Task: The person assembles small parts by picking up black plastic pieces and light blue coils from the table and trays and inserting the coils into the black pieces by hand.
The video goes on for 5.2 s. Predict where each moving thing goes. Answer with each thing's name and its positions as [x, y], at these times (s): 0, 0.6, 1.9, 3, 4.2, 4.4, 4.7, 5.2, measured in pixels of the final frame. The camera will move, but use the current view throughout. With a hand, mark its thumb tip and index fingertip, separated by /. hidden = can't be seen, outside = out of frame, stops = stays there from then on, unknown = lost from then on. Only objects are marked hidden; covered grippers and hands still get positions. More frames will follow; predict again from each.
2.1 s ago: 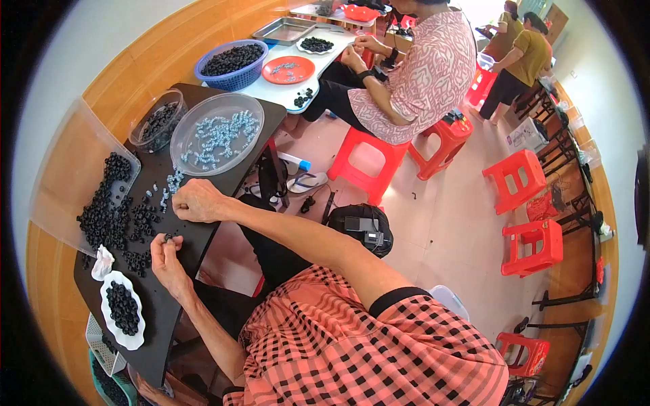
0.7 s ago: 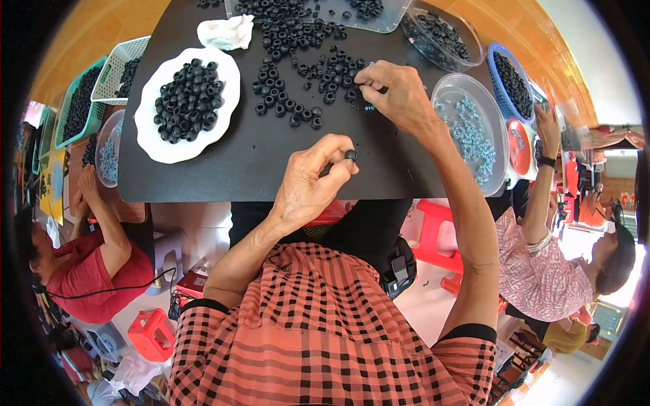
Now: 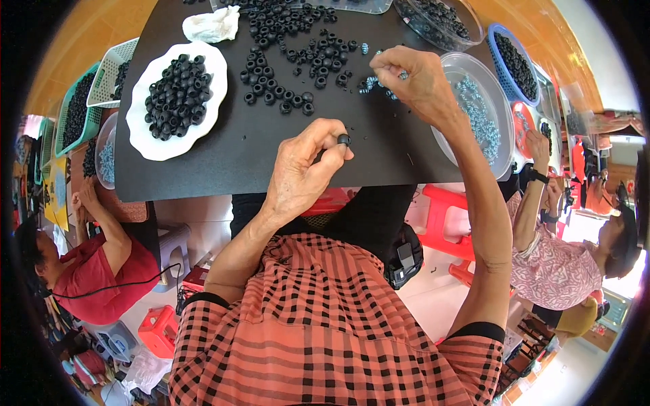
black plastic bead-shaped piece: [343, 140] [344, 137] [339, 132] [336, 131] [335, 132] [334, 130] stops
small black plastic cap: hidden hidden hidden [360, 83] hidden hidden [352, 117] [338, 127]
left hand: [338, 149]/[345, 138] [342, 146]/[344, 136] [330, 139]/[340, 130] [329, 137]/[338, 127] [331, 137]/[338, 128] [329, 135]/[335, 126] stops
right hand: [381, 70]/[378, 63] [371, 96]/[368, 89] [363, 77]/[357, 66] [398, 69]/[394, 59] [353, 81]/[345, 71] [357, 90]/[350, 75] [360, 119]/[354, 111] [347, 127]/[341, 119]

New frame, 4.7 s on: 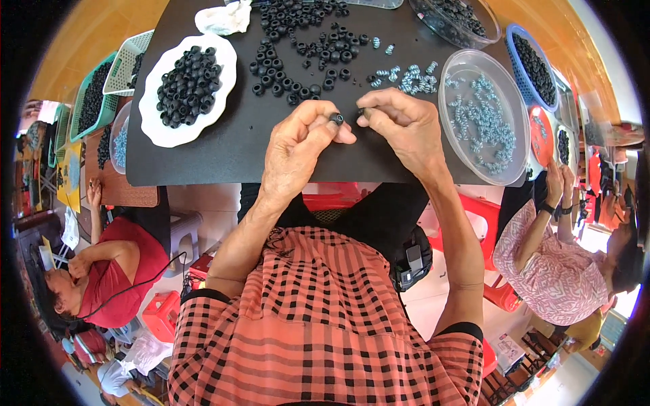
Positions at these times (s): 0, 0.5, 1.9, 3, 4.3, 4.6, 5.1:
black plastic bead-shaped piece: [336, 119] [338, 121] [346, 119] [356, 126] hidden hidden hidden
small black plastic cap: [361, 112] [344, 121] [352, 117] hidden hidden hidden hidden
right hand: [368, 114]/[362, 105] [354, 122]/[347, 113] [356, 132]/[348, 104] [347, 131]/[355, 115] [357, 70]/[357, 62] [346, 68]/[345, 57] [344, 77]/[340, 63]

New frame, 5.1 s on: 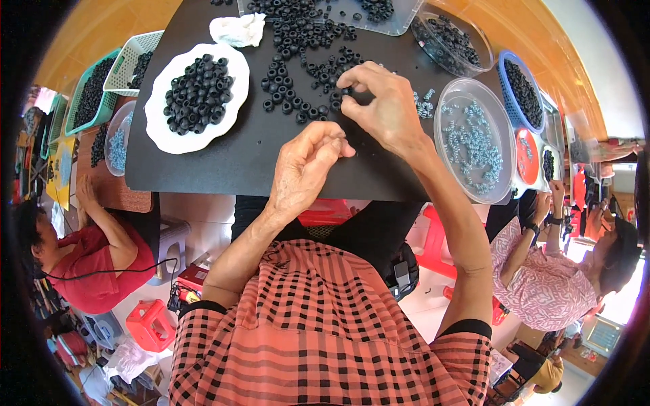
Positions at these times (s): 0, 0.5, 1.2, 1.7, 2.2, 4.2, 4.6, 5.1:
black plastic bead-shaped piece: [346, 91] [337, 132] [343, 141] [360, 141] [359, 138] [343, 142] stops
left hand: [336, 141]/[343, 139] [331, 137]/[334, 125] [339, 143]/[343, 136] [350, 146]/[354, 137] [350, 147]/[353, 138] [338, 148]/[344, 141] stops
right hand: [348, 99]/[346, 86] [345, 140]/[345, 128] [355, 146]/[355, 135] [366, 145]/[367, 139] [371, 142]/[375, 139] [385, 110]/[383, 102] [389, 118]/[388, 109] [361, 138]/[359, 131]

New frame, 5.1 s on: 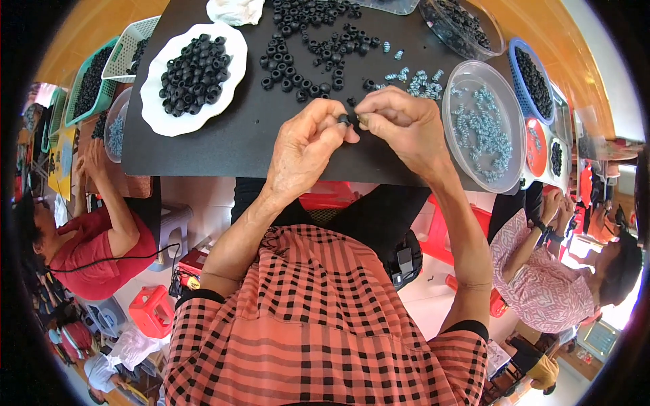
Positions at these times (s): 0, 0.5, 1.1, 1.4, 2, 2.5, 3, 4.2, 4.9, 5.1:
black plastic bead-shaped piece: [343, 120] [346, 121] [344, 123] [326, 110] [333, 114] [336, 115] [335, 115] [337, 116] hidden hidden
small black plastic cap: [351, 101] [351, 101] [351, 101] [351, 101] [357, 106] [343, 114] [342, 113] hidden hidden hidden
left hand: [340, 127]/[346, 120] [339, 130]/[345, 123] [338, 133]/[344, 126] [326, 115]/[332, 109] [331, 119]/[338, 113] [334, 118]/[340, 114] [332, 118]/[341, 116] [327, 117]/[341, 112] [328, 116]/[338, 118] [334, 121]/[343, 122]
right hand: [366, 118]/[363, 111] [361, 125]/[357, 115] [356, 125]/[353, 115] [377, 108]/[378, 94] [363, 110]/[361, 101] [352, 115]/[344, 108] [349, 117]/[343, 108] [335, 123]/[336, 100] [477, 23]/[482, 22] [454, 16]/[460, 8]

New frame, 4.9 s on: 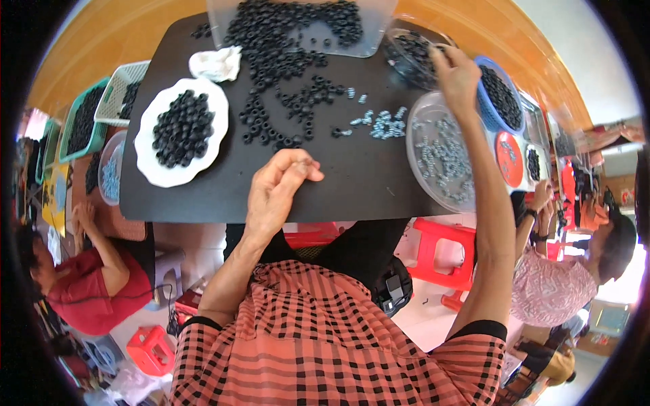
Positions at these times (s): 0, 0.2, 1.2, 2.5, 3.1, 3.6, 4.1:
black plastic bead-shaped piece: hidden hidden [313, 143] [303, 161] stops
right hand: [433, 52]/[438, 49] [410, 50]/[415, 41] [320, 152]/[313, 130] [310, 171]/[315, 162] [360, 131]/[355, 123] [344, 138]/[344, 129] [380, 118]/[376, 109]

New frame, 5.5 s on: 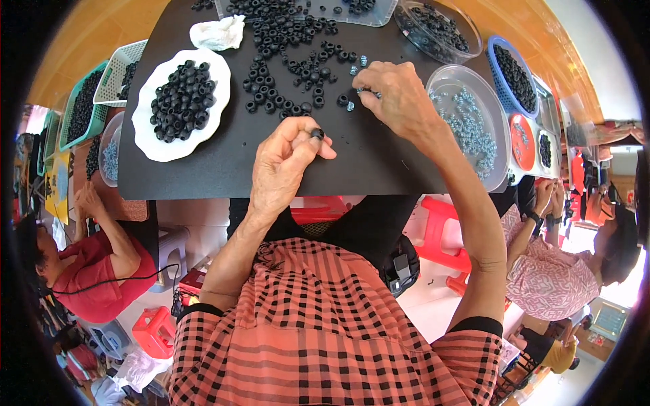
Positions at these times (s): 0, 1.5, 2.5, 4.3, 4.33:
right hand: [366, 93]/[361, 86] [328, 140]/[325, 128] [341, 81]/[331, 66] [328, 140]/[321, 121] [328, 140]/[322, 120]

